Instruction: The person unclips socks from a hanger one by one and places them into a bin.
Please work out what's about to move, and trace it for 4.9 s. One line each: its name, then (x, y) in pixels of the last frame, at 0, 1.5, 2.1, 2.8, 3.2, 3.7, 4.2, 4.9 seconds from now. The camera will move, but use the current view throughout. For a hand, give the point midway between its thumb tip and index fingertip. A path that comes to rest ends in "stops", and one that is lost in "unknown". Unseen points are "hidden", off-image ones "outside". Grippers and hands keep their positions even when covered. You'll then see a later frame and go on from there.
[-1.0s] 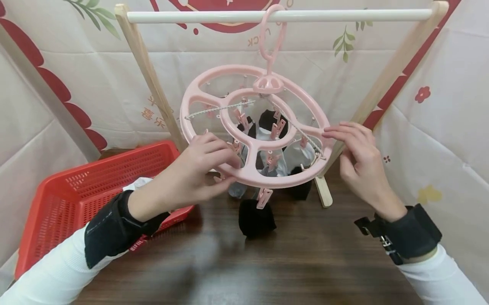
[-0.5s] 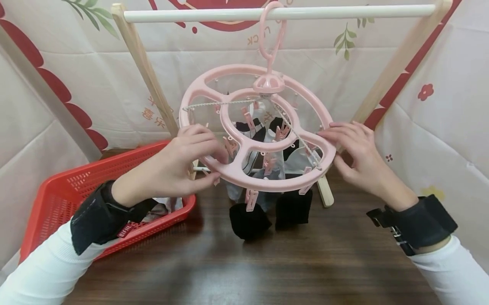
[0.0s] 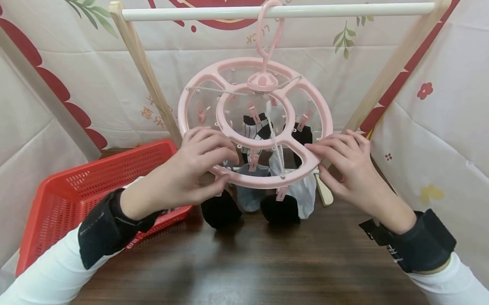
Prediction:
pink round clip hanger: (256, 121) (257, 110) (265, 114) (261, 116) (261, 116) (258, 116) (256, 117) (262, 117)
black sock: (280, 209) (280, 209) (280, 209) (280, 209) (280, 209) (260, 217) (261, 213) (264, 221)
left hand: (241, 172) (224, 161) (214, 155) (229, 195) (250, 204) (277, 212) (275, 208) (269, 215)
right hand: (319, 157) (304, 164) (305, 164) (306, 188) (278, 196) (275, 182) (275, 186) (277, 192)

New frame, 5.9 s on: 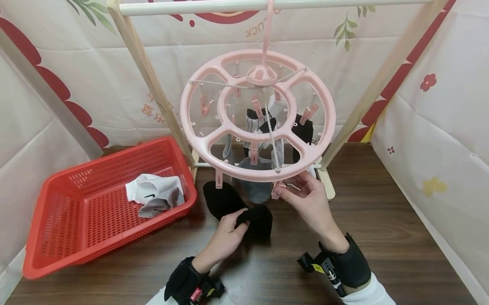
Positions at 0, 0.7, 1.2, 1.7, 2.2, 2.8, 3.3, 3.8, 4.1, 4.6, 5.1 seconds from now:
black sock: (257, 223) (220, 209) (187, 194) (163, 183) (149, 181) (140, 172) (149, 186) stops
left hand: (257, 223) (223, 204) (194, 186) (169, 173) (153, 166) (147, 162) (139, 151) (150, 158) (158, 164) (184, 173) (218, 191)
right hand: (287, 181) (291, 179) (293, 180) (294, 182) (295, 181) (297, 181) (298, 183) (297, 191) (286, 198) (257, 197) (241, 181)

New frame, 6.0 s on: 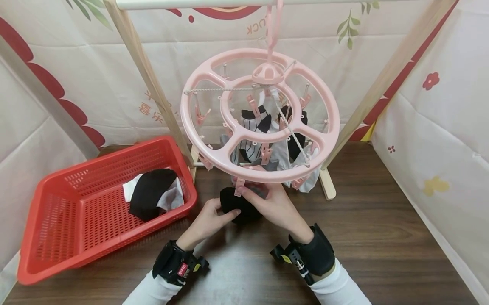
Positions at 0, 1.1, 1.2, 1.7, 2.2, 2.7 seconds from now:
black sock: (238, 205) (244, 212) (242, 211) (234, 203) (219, 192) (189, 179)
left hand: (249, 209) (248, 215) (246, 213) (237, 205) (222, 194) (192, 181)
right hand: (247, 185) (258, 176) (259, 177) (261, 178) stops

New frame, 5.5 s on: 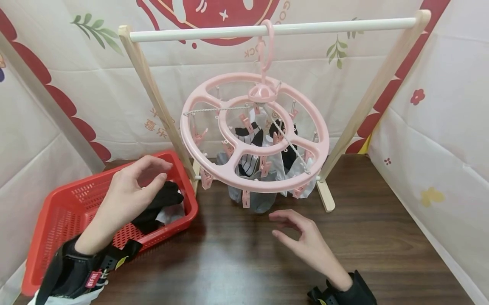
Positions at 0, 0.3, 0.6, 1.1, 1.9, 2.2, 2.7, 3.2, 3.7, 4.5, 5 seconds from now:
left hand: (175, 171) (188, 167) (224, 173) (268, 190) (237, 181) (229, 177) (209, 162) (206, 151) (244, 174) (251, 176) (233, 171)
right hand: (279, 224) (288, 226) (290, 230) (291, 231) (319, 202) (337, 177) (342, 147) (317, 164) (296, 173) (313, 152) (329, 134)

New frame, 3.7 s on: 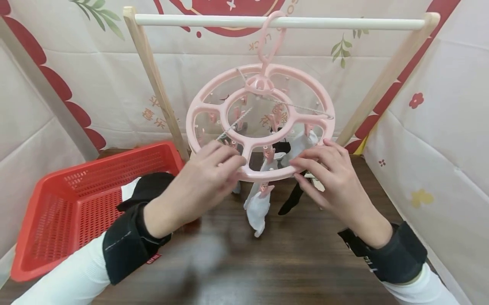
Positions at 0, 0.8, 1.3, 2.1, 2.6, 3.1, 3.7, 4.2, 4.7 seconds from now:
plain white sock: (258, 212) (258, 212) (258, 212) (258, 212) (258, 212) (258, 212) (242, 203) (244, 206) (258, 210)
left hand: (248, 168) (254, 170) (236, 164) (203, 138) (204, 141) (225, 175) (251, 199) (252, 207) (252, 211)
right hand: (301, 169) (319, 149) (333, 132) (307, 155) (313, 152) (321, 151) (316, 180) (277, 195) (265, 187)

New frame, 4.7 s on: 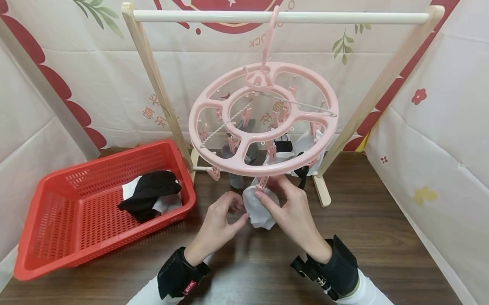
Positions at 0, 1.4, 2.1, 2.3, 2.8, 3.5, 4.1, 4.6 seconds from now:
plain white sock: (260, 208) (257, 218) (248, 220) (244, 221) (239, 215) (209, 208) (179, 201) (156, 188)
left hand: (253, 209) (263, 217) (254, 221) (250, 221) (242, 216) (213, 204) (182, 189) (157, 177)
right hand: (266, 185) (267, 187) (274, 182) (275, 180) (276, 180) (283, 177) (279, 191) (284, 200)

